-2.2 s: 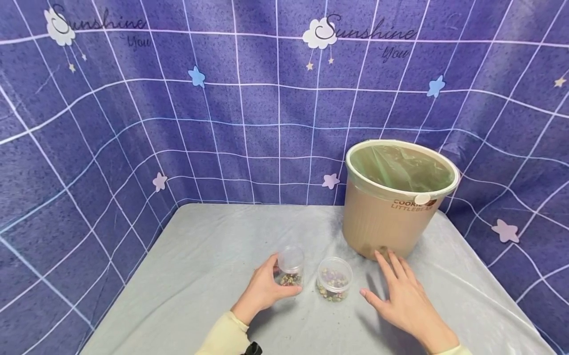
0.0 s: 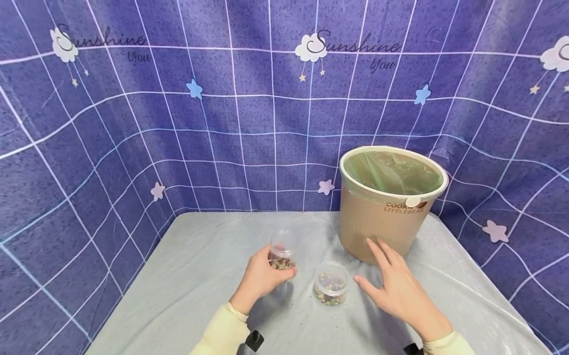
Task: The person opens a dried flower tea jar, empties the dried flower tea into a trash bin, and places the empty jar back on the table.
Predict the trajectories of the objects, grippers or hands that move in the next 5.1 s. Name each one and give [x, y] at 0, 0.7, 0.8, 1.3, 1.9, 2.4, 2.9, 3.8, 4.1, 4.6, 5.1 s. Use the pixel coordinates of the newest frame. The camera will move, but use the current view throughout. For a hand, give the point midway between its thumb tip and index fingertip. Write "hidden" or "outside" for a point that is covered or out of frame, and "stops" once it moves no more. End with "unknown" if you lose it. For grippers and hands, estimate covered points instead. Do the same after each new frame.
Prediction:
tall clear plastic jar of dried flower tea: [283, 252] [279, 229] [279, 225] [274, 218] [286, 223] [295, 231] [300, 235] [312, 246] stops
clear plastic screw lid: [284, 239] [282, 216] [281, 213] [280, 206] [295, 214] [307, 223] [313, 228] [329, 238] stops
left hand: [285, 260] [279, 243] [279, 239] [274, 231] [280, 233] [285, 242] [289, 246] [299, 255] stops
right hand: [357, 258] [347, 238] [345, 235] [341, 218] [341, 213] [330, 220] [328, 220] [316, 231] [317, 234] stops

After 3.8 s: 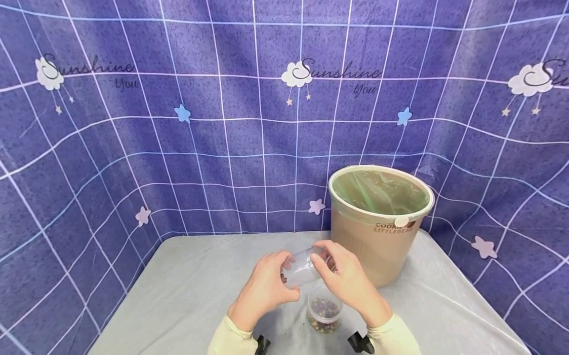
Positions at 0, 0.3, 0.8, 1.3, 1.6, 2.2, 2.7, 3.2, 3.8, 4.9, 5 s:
right hand: [306, 253] [308, 255] [310, 255] [309, 257] [309, 256] [307, 257] [306, 259] stops

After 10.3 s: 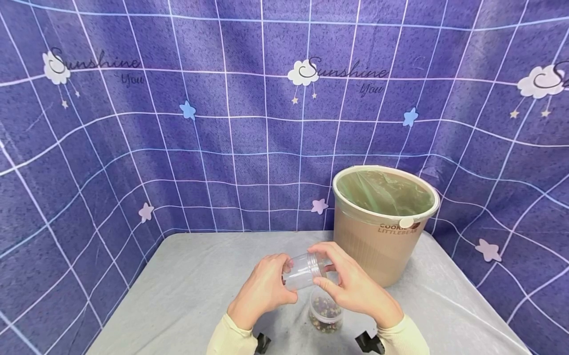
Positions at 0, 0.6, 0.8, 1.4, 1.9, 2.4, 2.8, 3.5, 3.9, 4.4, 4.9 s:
right hand: [305, 266] [307, 271] [307, 271] [307, 270] [306, 259] [306, 257] [307, 254] [307, 259] stops

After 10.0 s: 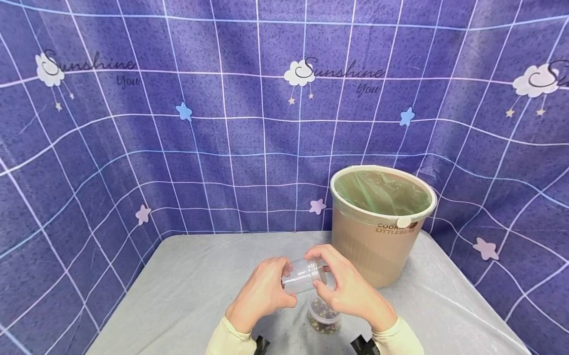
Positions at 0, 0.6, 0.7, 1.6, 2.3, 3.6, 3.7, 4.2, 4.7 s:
right hand: [305, 271] [303, 269] [302, 267] [307, 254] [307, 259] [305, 260] stops

